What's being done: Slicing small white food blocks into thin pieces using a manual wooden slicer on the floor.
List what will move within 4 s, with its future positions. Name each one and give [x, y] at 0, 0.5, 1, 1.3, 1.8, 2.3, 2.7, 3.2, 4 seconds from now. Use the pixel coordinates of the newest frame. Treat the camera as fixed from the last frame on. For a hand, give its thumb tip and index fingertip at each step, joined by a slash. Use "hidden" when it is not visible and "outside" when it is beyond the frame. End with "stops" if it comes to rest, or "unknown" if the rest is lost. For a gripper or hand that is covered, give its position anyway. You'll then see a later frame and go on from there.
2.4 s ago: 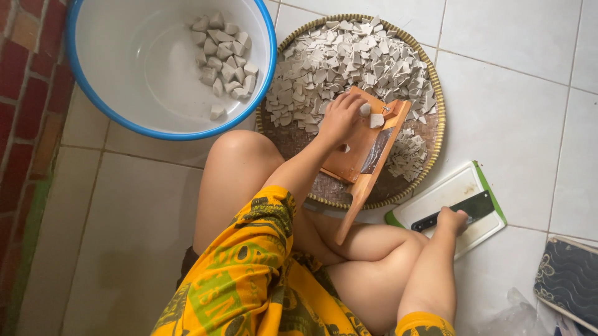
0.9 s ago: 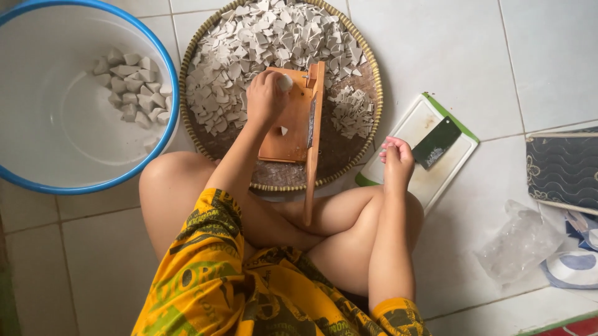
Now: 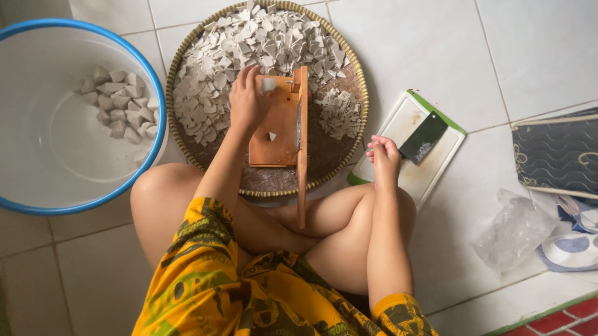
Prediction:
left hand: [268, 96]/[258, 68] [275, 142]/[274, 134] [278, 137]/[278, 133] [291, 133]/[290, 129] [291, 139]/[292, 131] [293, 139]/[293, 134] stops
right hand: [377, 143]/[373, 137] [378, 152]/[374, 146] [376, 157]/[372, 150] [361, 156]/[358, 150] [304, 171]/[310, 163] [299, 182]/[312, 165] [305, 184]/[313, 163] [301, 185]/[309, 161] [299, 185]/[307, 162]

